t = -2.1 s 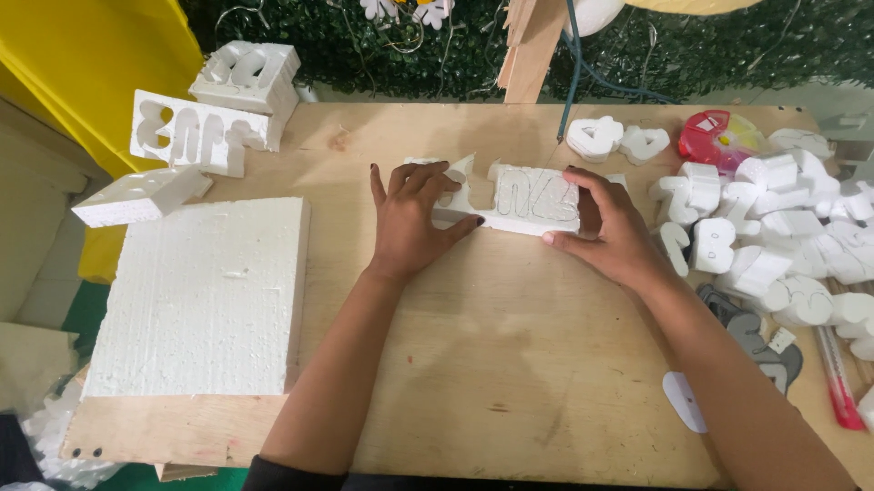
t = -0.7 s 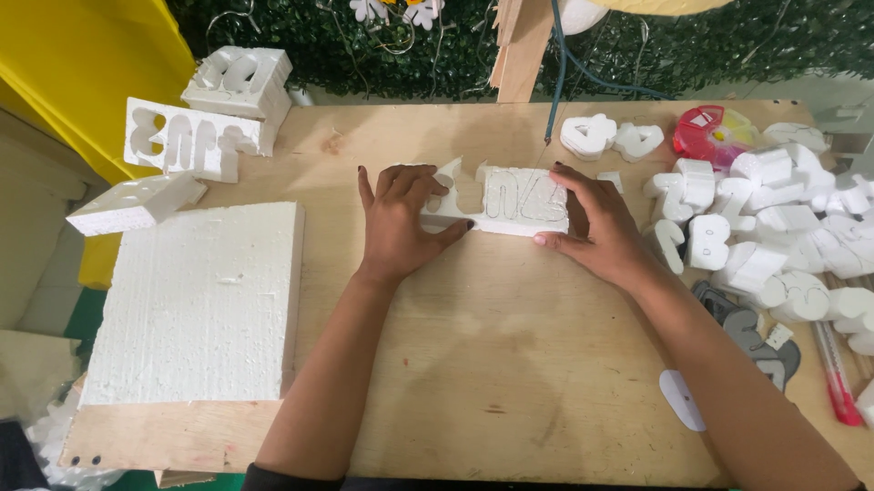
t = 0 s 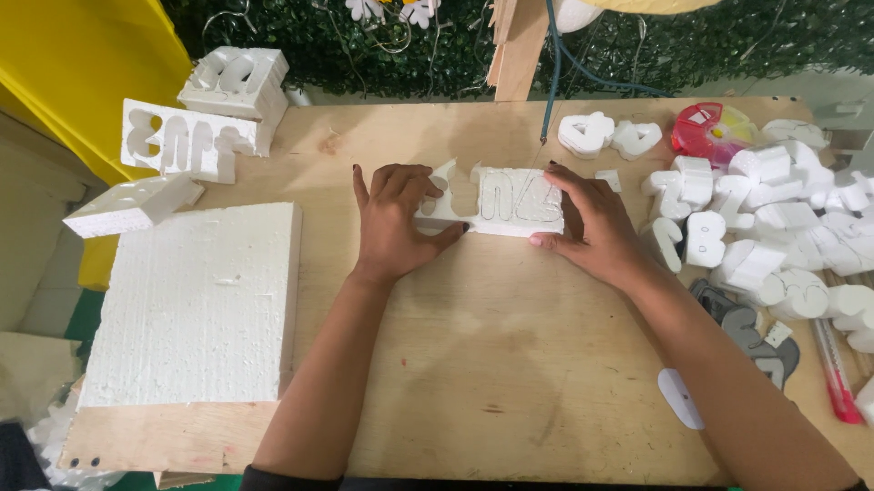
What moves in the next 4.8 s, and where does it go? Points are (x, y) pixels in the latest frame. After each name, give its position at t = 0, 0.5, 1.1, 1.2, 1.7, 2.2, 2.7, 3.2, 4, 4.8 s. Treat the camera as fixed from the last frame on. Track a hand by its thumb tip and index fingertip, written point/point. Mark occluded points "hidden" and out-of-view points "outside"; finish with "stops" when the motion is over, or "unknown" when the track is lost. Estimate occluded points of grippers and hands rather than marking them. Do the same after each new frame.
left hand: (460, 226)/(438, 196) (460, 227)/(437, 199) (459, 228)/(436, 200) (459, 229)/(437, 199) (459, 232)/(435, 203) (458, 234)/(435, 205) (457, 237)/(436, 206) (457, 238)/(437, 209) (456, 239)/(438, 210) (470, 252)/(457, 235)
right hand: (535, 238)/(546, 172) (534, 241)/(545, 175) (536, 243)/(544, 177) (535, 242)/(545, 178) (536, 248)/(544, 180) (536, 246)/(543, 181) (536, 250)/(544, 183) (536, 252)/(543, 184) (536, 256)/(543, 187) (537, 259)/(543, 191)

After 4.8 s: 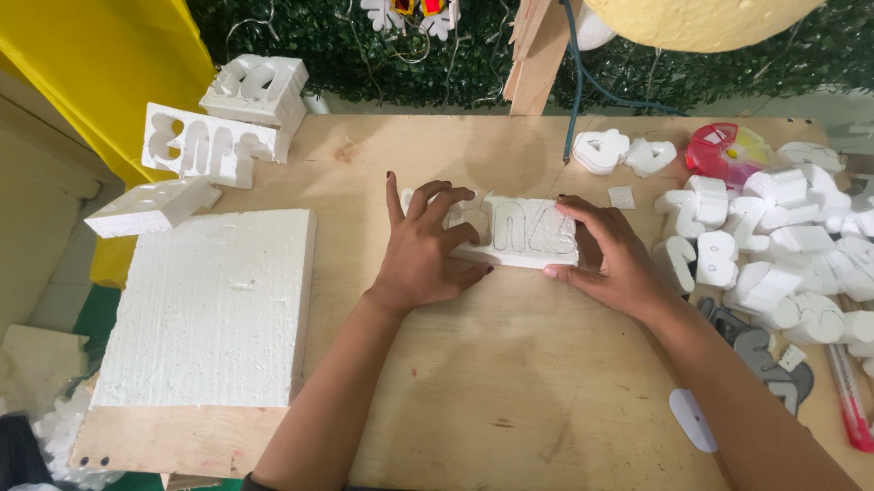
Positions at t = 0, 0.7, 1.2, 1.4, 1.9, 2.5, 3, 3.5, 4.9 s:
white foam letter U: (509, 225) (509, 228) (509, 230) (508, 231) (509, 234) (509, 235) (508, 237) (509, 238) (509, 244)
left hand: (484, 265)/(472, 247) (486, 262)/(473, 253) (486, 265)/(474, 256) (487, 267)/(474, 258) (486, 269)/(475, 261) (485, 272)/(475, 262) (485, 274)/(473, 263) (485, 277)/(474, 267) (485, 281)/(476, 274)
right hand: (551, 273)/(558, 206) (550, 276)/(558, 207) (550, 278)/(559, 209) (551, 279)/(558, 209) (551, 280)/(560, 208) (550, 284)/(562, 210) (553, 286)/(563, 213) (551, 288)/(563, 212) (552, 294)/(561, 215)

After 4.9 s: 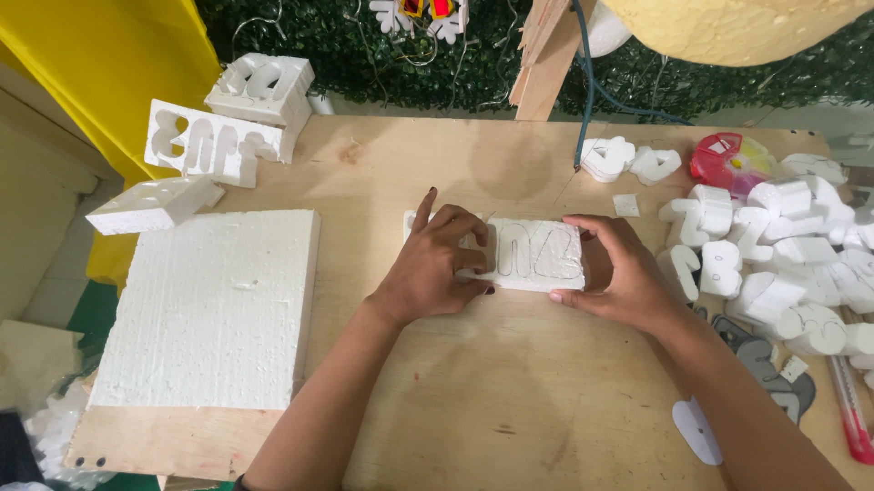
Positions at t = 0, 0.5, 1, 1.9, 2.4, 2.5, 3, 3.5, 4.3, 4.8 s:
left hand: (490, 286)/(481, 279) (489, 288)/(482, 280) (489, 289)/(482, 280) (489, 291)/(481, 284) (493, 293)/(479, 284) (496, 292)/(479, 284) (500, 280)/(478, 282) (497, 273)/(475, 277) (487, 272)/(472, 267) (485, 270)/(471, 263)
right hand: (557, 301)/(568, 222) (556, 303)/(565, 223) (555, 304)/(563, 223) (557, 311)/(561, 225) (557, 316)/(562, 226) (551, 318)/(559, 227) (551, 315)/(558, 233) (554, 310)/(565, 234) (557, 306)/(569, 237) (559, 307)/(569, 243)

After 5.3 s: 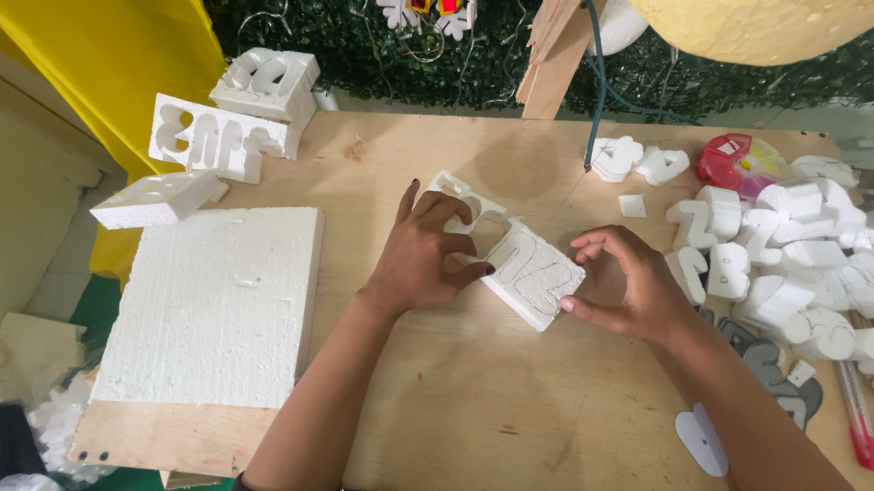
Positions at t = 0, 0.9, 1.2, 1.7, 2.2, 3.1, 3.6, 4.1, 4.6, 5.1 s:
left hand: (488, 266)/(475, 256) (486, 263)/(476, 252) (485, 259)/(476, 247) (483, 256)/(478, 243) (481, 255)/(478, 239) (479, 247)/(477, 229) (479, 244)/(478, 226) stops
right hand: (564, 307)/(575, 249) (563, 310)/(568, 269) (564, 309)/(568, 273) (563, 311)/(568, 280) (562, 313)/(567, 282) (561, 316)/(566, 292) (560, 316)/(565, 294) (556, 318)/(563, 297) (554, 323)/(562, 301) (553, 322)/(559, 303)

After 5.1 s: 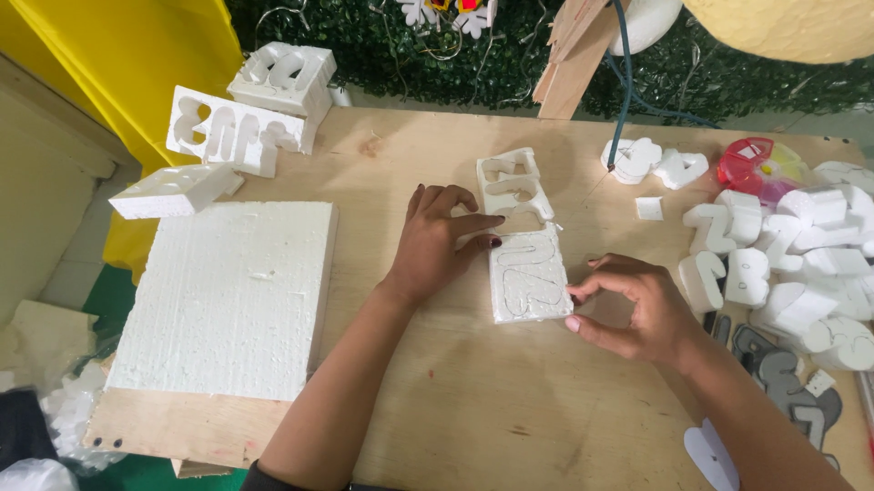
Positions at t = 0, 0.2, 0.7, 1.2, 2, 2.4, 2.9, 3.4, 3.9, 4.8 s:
white foam block with traced letters and cutouts: (522, 236) (523, 236) (524, 236) (524, 235) (518, 238) (506, 252) (470, 336) (534, 371) (521, 386) (492, 435)
white foam letter U: (526, 252) (526, 252) (525, 253) (524, 252) (525, 256) (514, 269) (486, 335) (554, 352) (559, 350) (596, 291)
left hand: (491, 238)/(496, 221) (491, 238)/(495, 221) (491, 236)/(497, 218) (491, 232)/(498, 214) (491, 243)/(487, 228) (491, 259)/(472, 246) (510, 307)/(479, 250) (545, 389)/(531, 361) (560, 369)/(540, 356) (463, 411)/(426, 409)
right hand: (567, 324)/(574, 305) (566, 325)/(575, 305) (566, 324)/(571, 309) (565, 327)/(570, 312) (552, 317)/(568, 294) (547, 327)/(564, 302) (537, 379)/(528, 289) (618, 384)/(580, 300) (552, 376)/(590, 318) (580, 309)/(623, 279)

